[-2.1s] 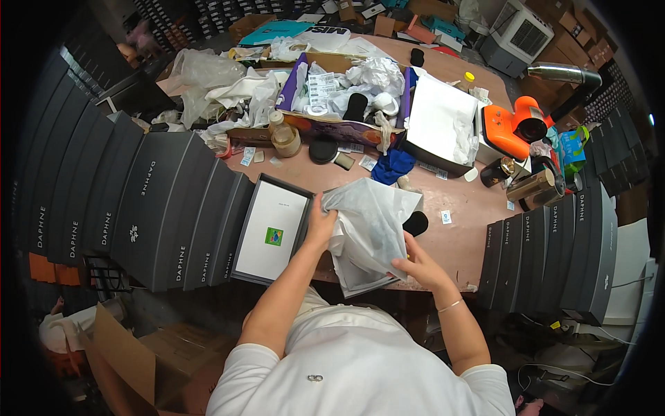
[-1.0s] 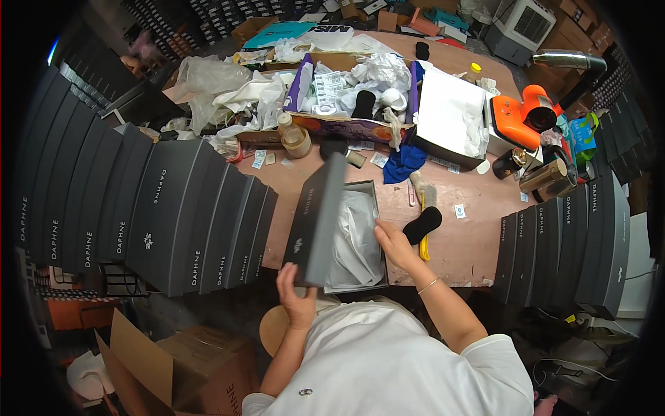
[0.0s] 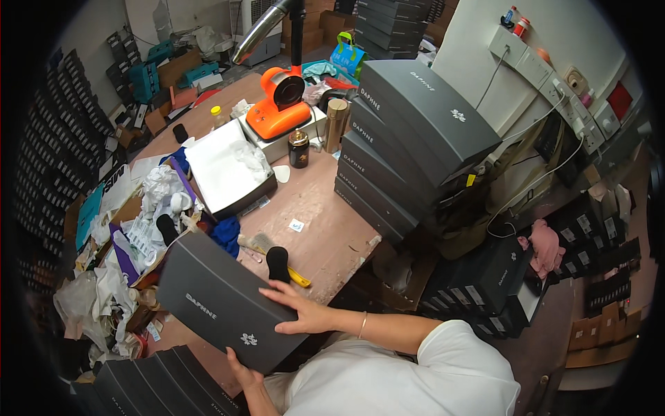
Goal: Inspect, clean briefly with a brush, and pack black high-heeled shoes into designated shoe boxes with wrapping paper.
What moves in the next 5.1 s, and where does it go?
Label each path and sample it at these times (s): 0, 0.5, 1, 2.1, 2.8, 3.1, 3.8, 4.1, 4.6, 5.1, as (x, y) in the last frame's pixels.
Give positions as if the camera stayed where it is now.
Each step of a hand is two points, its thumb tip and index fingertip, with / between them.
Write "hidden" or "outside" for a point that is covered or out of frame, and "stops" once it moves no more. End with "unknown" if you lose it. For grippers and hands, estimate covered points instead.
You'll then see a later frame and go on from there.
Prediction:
dark grey shoe box lid: (220, 302) (447, 73) (380, 111) stops
dark grey shoe box base: (231, 317) (473, 136) hidden hidden hidden hidden hidden hidden hidden hidden
dark grey shoe box lid: (123, 391) (123, 391) (123, 391) (239, 330) (209, 377) stops
dark grey shoe box base: (179, 405) (179, 405) (179, 405) (256, 336) (213, 350) stops
black high-heeled shoe: hidden hidden hidden hidden hidden hidden (263, 311) (240, 335) (206, 348) (257, 325)
white translucent shoe bag: hidden hidden hidden hidden (259, 329) (259, 329) (261, 311) (240, 337) (221, 354) (272, 350)
left hand: (228, 347)/(237, 330) (468, 139)/(419, 116) (322, 301)/(288, 267) (231, 354)/(238, 348) (257, 313)/(243, 296) (264, 332)/(264, 330) (274, 328)/(268, 322) (254, 359)/(258, 341) (236, 377)/(247, 354) (246, 380)/(255, 375)
right hand: (281, 329)/(265, 290) (506, 84)/(494, 91) (358, 236)/(336, 224) (263, 316)/(272, 314) (272, 314)/(262, 311) (273, 317)/(257, 306) (266, 309)/(242, 303) (252, 328)/(231, 307) (262, 364)/(262, 359) (263, 310)/(246, 301)

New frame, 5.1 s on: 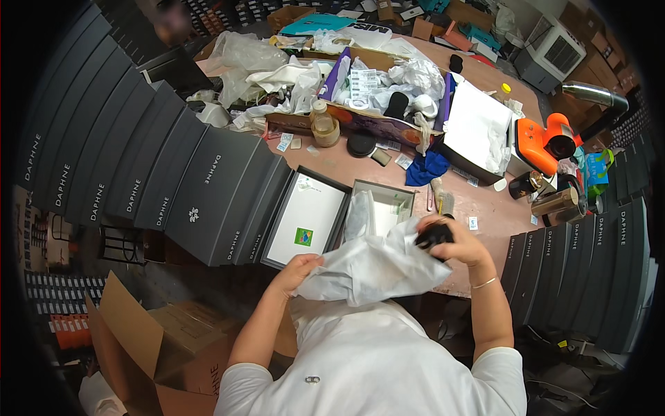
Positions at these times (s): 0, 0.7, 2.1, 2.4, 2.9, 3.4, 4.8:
black high-heeled shoe: (410, 250) (362, 244) (383, 252) (366, 250) (383, 273) (389, 273) (356, 244)
white translucent shoe bag: (369, 268) (312, 213) stops
crumpled white paper stuffing: hidden (366, 235) (384, 209) (384, 209) (384, 209) (384, 209) hidden
white toe insert: hidden hidden (353, 244) (395, 220) (395, 220) (395, 220) (382, 207)
left hand: (319, 257)/(326, 262) (330, 234)/(368, 239) (323, 249)/(349, 252) (316, 243)/(344, 244) (327, 218)/(343, 221) (330, 221)/(341, 221) (329, 248)/(359, 253)
right hand: (436, 250)/(425, 227) (374, 267)/(378, 240) (359, 260)/(358, 253) (357, 258)/(361, 233) (317, 258)/(335, 255) (316, 287)/(326, 257) (391, 218)/(385, 205)

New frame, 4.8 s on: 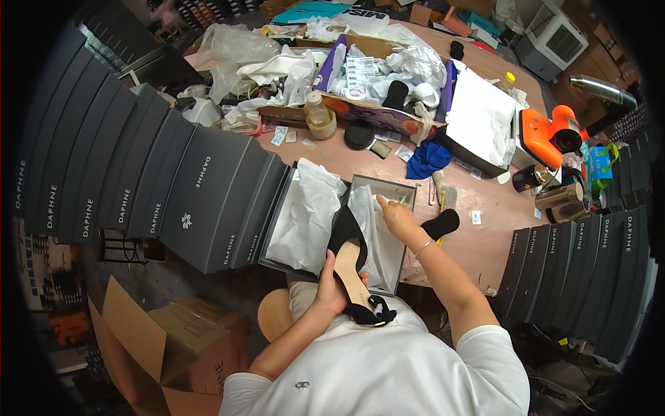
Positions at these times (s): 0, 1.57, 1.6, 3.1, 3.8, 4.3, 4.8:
black high-heeled shoe: (352, 265) (346, 259) (347, 258) (315, 207) stops
black high-heeled shoe: hidden hidden hidden (367, 228) (442, 255) (351, 245) (351, 262)
white translucent shoe bag: (366, 224) (366, 224) (366, 224) (336, 240) (330, 221) (388, 224) (388, 224)
crumpled white paper stuffing: hidden (344, 236) (345, 236) hidden hidden (319, 201) (319, 201)
white toe insert: (382, 204) (341, 254) (340, 254) hidden hidden hidden hidden
crumpled white paper stuffing: hidden hidden hidden hidden (420, 241) (349, 225) (345, 243)
left hand: (327, 248)/(358, 252) (340, 253)/(352, 257) (338, 251)/(350, 254) (277, 221)/(288, 219) (295, 215)/(293, 199) (337, 229)/(374, 241) (325, 246)/(359, 248)
right hand: (391, 213)/(385, 200) (346, 243)/(357, 229) (345, 239)/(358, 226) (340, 294)/(335, 281) (463, 268)/(470, 250) (392, 268)/(394, 242) (353, 253)/(349, 238)

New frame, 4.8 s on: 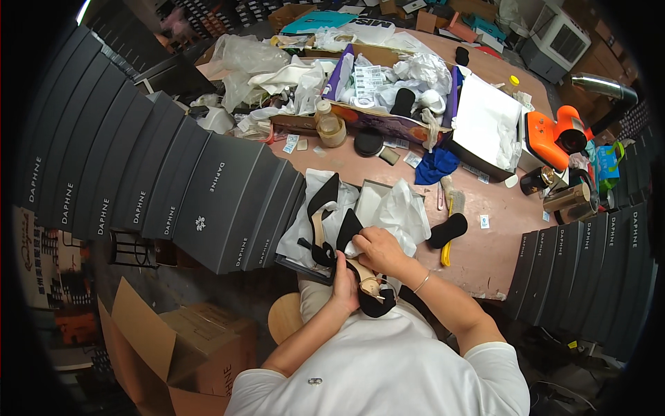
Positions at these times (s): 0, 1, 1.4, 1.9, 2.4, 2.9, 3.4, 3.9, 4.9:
black high-heeled shoe: (361, 265) (350, 256) (358, 259) (346, 269) (347, 279) (354, 280) (352, 274) (354, 262) (355, 253)
crumpled white paper stuffing: (354, 248) (365, 214) (365, 214) (365, 214) (365, 214) (365, 214) (365, 214) (365, 214) (349, 241)
white toe insert: hidden (365, 252) (389, 217) (389, 217) (389, 217) (389, 217) (389, 217) (366, 251) hidden
left hand: (335, 250)/(368, 252) (327, 243)/(355, 247) (326, 246)/(352, 242) (340, 211)/(347, 220) (331, 238)/(339, 237) (337, 235)/(345, 237) (332, 232)/(346, 232) (328, 243)/(355, 241) (332, 242)/(355, 243)
right hand: (362, 256)/(358, 241) (380, 256)/(377, 242) (327, 249)/(345, 247) (322, 252)/(335, 255) (327, 303)/(335, 274) (339, 301)/(338, 269) (352, 285)/(347, 272) (385, 262)/(382, 256) (350, 268)/(348, 254)

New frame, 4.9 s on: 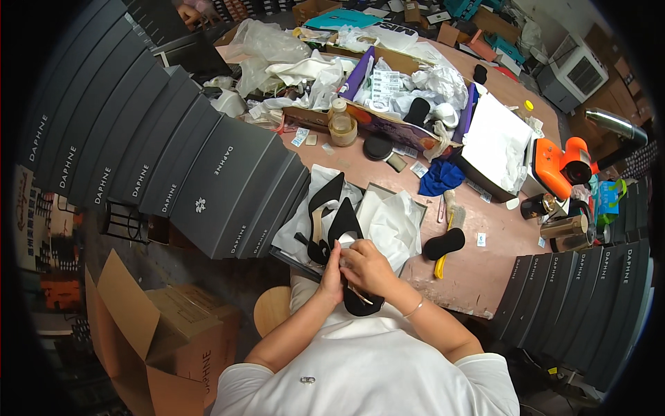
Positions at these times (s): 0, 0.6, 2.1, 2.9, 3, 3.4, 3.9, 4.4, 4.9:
black high-heeled shoe: (351, 255) (375, 262) (373, 243) (374, 258) (383, 257) (376, 241) (356, 231) (397, 238) (397, 238)
black oval sponge brush: (444, 244) (444, 244) (445, 244) (424, 251) (360, 292) (390, 279) (425, 261) (419, 271) (389, 221)
crumpled white paper stuffing: (347, 242) (370, 243) (345, 217) (365, 228) (373, 229) (359, 216) (330, 211) hidden hidden
left hand: (330, 241)/(353, 245) (359, 248)/(381, 263) (353, 238)/(366, 247) (369, 241)/(391, 250) (370, 243)/(390, 252) (366, 234)/(383, 236) (361, 233)/(361, 225) (334, 229)/(323, 217) (327, 232)/(319, 208)
right hand: (346, 269)/(345, 255) (365, 257)/(383, 207) (434, 250)/(457, 240) (431, 266)/(435, 244) (405, 284)/(391, 271) (382, 297)/(400, 259) (418, 278)/(426, 256) (420, 276)/(421, 255) (392, 243)/(383, 217)

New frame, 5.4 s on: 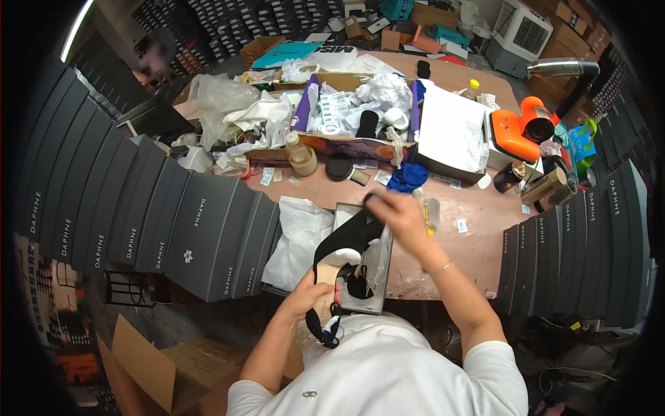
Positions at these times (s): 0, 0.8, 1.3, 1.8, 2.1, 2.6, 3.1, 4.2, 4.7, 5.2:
black high-heeled shoe: (335, 268) (318, 261) (291, 232) (318, 257) (313, 252) (346, 239) (384, 228) (355, 274) (334, 252) (309, 246)
white translucent shoe bag: (296, 239) (296, 239) (296, 239) (296, 239) (296, 239) (296, 239) (303, 242) (339, 236) (333, 241) (306, 238)
black oval sponge brush: (378, 205) (342, 255) (394, 274) (336, 283) (405, 243) stops
crumpled white paper stuffing: (342, 257) (323, 234) (284, 199) (315, 240) (304, 239) hidden hidden hidden hidden hidden
left hand: (332, 285)/(334, 267) (325, 256)/(340, 254) (282, 226)/(296, 223) (331, 257)/(334, 250) (309, 248)/(318, 242) (359, 265)/(350, 248) (308, 207)/(308, 205) (327, 278)/(339, 262) (358, 308)/(366, 300) (287, 285)/(282, 269)
right hand: (391, 209)/(380, 196) (366, 274)/(351, 246) (402, 283)/(391, 260) (358, 298)/(337, 288) (411, 258)/(407, 238) (367, 305)/(365, 251) (411, 280)/(390, 270) (356, 275)/(346, 254) (345, 257)/(336, 251) (305, 284)/(300, 269)

